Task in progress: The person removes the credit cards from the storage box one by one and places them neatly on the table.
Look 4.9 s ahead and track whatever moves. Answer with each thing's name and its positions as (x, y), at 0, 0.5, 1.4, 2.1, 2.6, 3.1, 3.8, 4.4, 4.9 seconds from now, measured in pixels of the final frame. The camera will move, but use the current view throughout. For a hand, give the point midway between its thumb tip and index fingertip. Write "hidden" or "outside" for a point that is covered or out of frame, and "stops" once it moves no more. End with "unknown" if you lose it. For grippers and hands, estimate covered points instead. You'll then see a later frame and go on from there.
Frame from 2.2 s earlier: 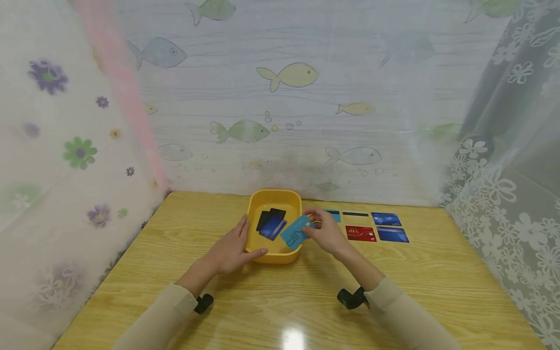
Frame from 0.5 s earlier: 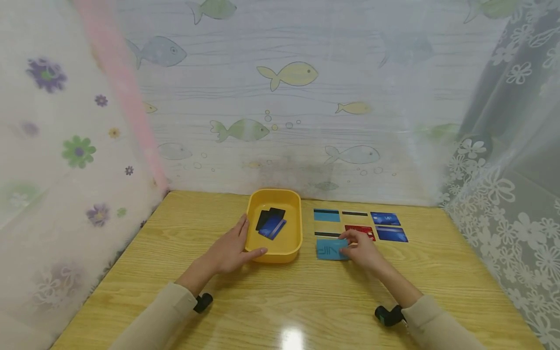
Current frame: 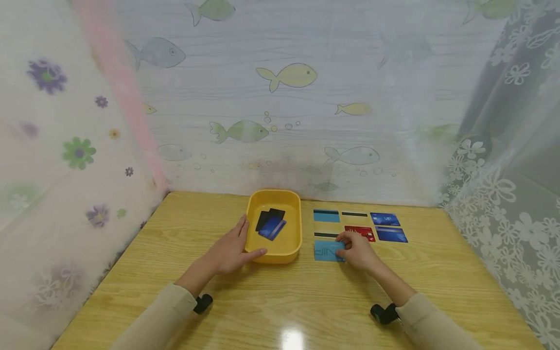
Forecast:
right hand: (333, 248) (332, 249) (332, 249) (300, 227) (273, 230) (264, 219) (268, 222) (270, 221) (269, 214)

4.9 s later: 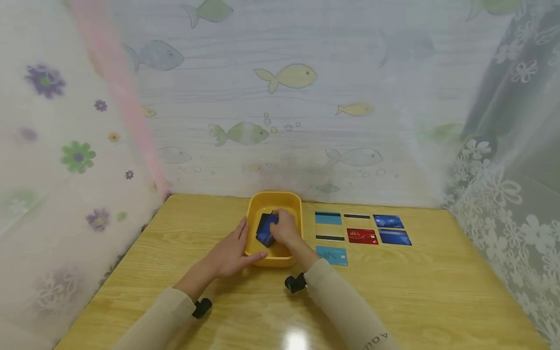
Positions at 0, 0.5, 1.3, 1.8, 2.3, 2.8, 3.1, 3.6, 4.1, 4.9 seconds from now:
dark blue striped card: (269, 230) (270, 227) (288, 233) (293, 235) (297, 236) (300, 235) (308, 235) (346, 242) (370, 253) (365, 255)
right hand: (270, 217) (270, 215) (285, 220) (290, 223) (297, 229) (303, 232) (312, 231) (349, 239) (371, 248) (367, 251)

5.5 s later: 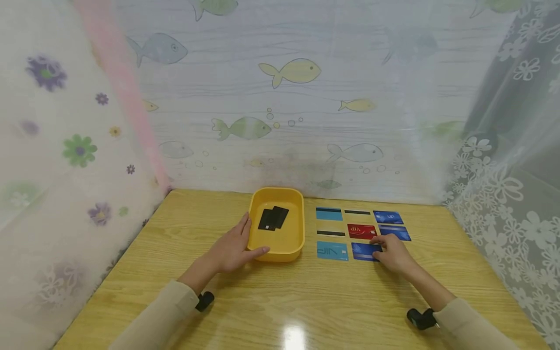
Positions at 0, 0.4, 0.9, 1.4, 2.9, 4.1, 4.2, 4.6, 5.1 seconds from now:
right hand: (368, 249) (368, 248) (363, 244) (345, 239) (285, 229) (274, 211) (273, 212) (273, 215) (272, 219)

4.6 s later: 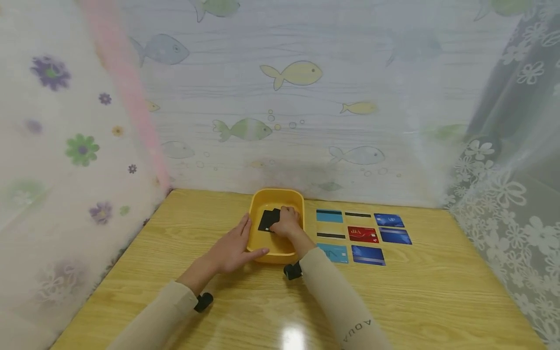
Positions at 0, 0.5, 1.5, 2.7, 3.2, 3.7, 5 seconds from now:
plain black card: (277, 217) (275, 222) (272, 222) (281, 220) (284, 226) (287, 231) (301, 236)
right hand: (274, 216) (272, 220) (274, 211) (278, 210) (282, 215) (285, 220) (304, 231)

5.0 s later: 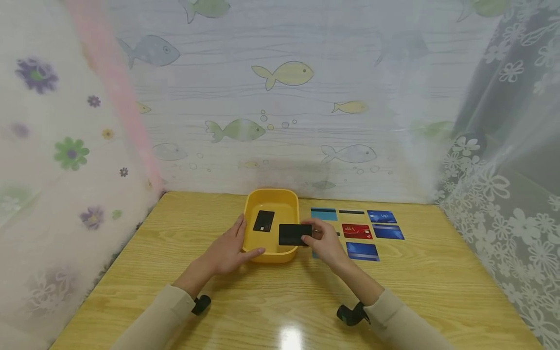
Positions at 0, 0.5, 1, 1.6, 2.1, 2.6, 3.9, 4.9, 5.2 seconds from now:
plain black card: (296, 234) (310, 232) (345, 237) (380, 239) (397, 245) stops
right hand: (299, 230) (316, 228) (351, 231) (386, 233) (402, 240) (402, 243) (395, 246) (390, 236) (376, 231)

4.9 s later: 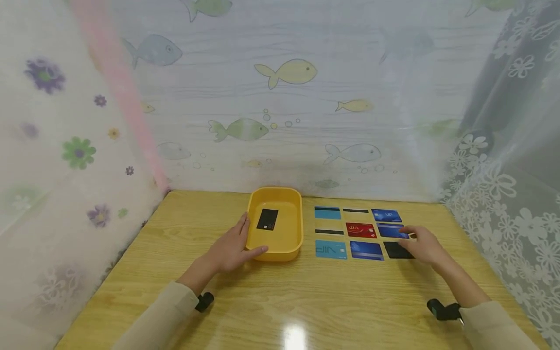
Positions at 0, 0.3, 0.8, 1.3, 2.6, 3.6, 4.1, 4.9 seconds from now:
right hand: (395, 236) (381, 231) (349, 228) (318, 226) (268, 219) (263, 222) (262, 222) (265, 226)

